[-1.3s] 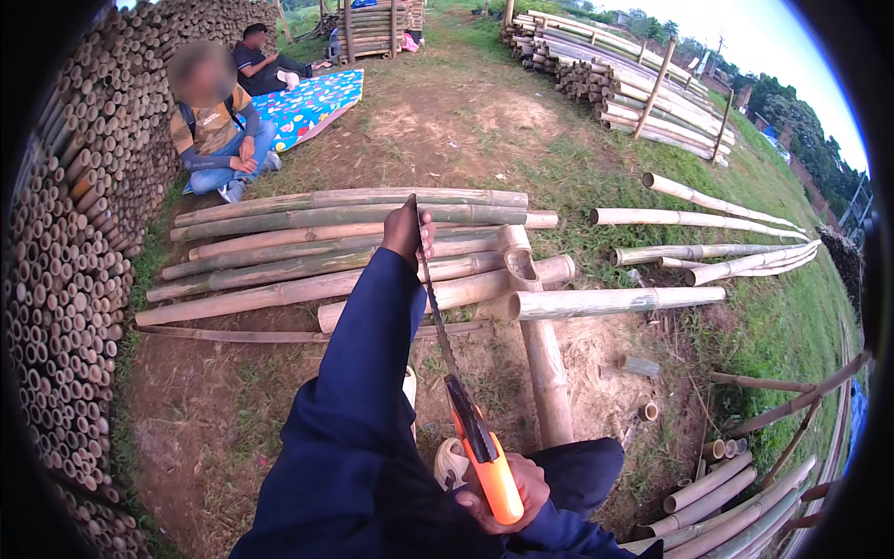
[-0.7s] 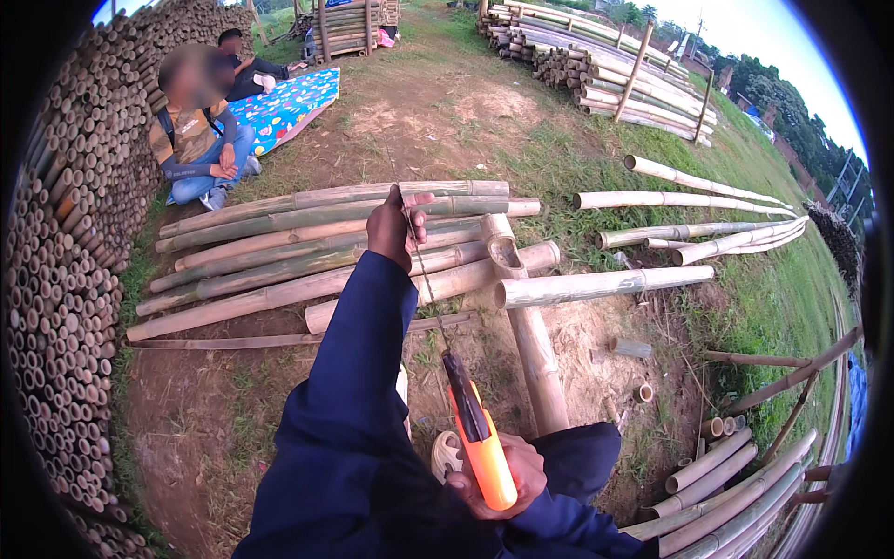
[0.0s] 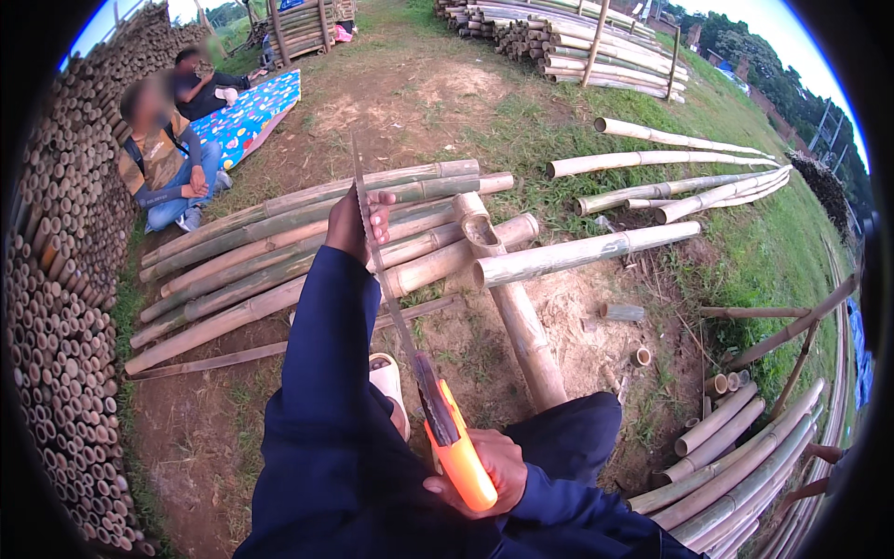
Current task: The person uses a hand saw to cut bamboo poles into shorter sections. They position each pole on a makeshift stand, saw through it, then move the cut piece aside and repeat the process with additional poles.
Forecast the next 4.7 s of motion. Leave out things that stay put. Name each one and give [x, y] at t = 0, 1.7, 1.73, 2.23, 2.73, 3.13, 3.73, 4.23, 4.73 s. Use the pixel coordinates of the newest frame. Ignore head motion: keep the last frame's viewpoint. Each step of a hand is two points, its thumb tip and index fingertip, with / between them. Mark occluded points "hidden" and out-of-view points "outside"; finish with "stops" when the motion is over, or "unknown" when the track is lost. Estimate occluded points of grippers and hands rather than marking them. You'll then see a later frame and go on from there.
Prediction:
hand saw with orange handle: [409, 342] [452, 324] [453, 323] [462, 298] [480, 261] [467, 248] [461, 244] [490, 283] [653, 367]
left hand: [357, 180]/[391, 199] [416, 196]/[449, 225] [416, 196]/[449, 224] [423, 196]/[448, 208] [411, 186]/[422, 181] [426, 191]/[429, 182] [430, 195]/[431, 188] [448, 216]/[460, 210] [465, 261]/[453, 257]
right hand: [423, 483]/[440, 465] [440, 448]/[461, 434] [441, 446]/[458, 432] [458, 435]/[480, 424] [559, 376]/[543, 379] [530, 360]/[517, 350] [462, 394]/[477, 367] [485, 409]/[498, 393] [626, 412]/[640, 404]

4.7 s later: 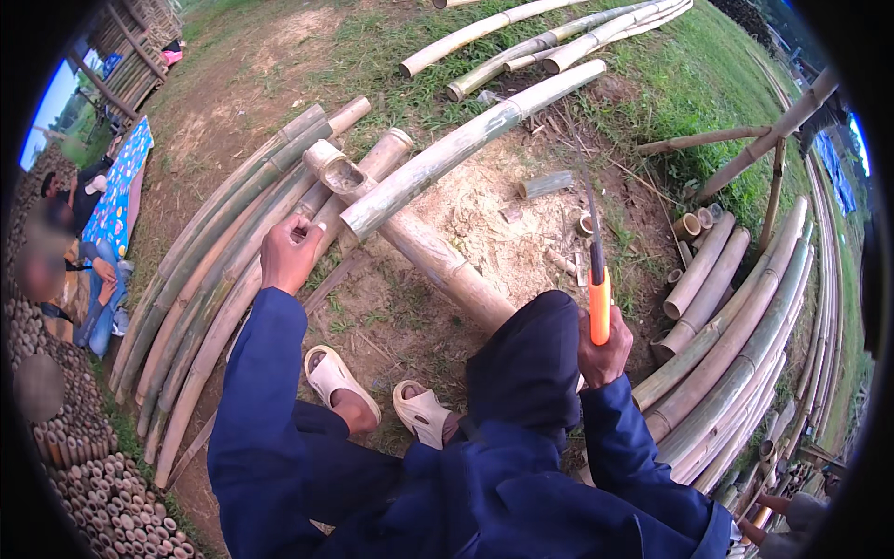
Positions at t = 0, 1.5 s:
hand saw with orange handle: [596, 249] [594, 292]
pale green bamboo pole: [472, 136] [506, 134]
left hand: [319, 230]/[307, 232] [402, 262]/[375, 236]
right hand: [581, 314]/[597, 298] [555, 343]/[555, 337]

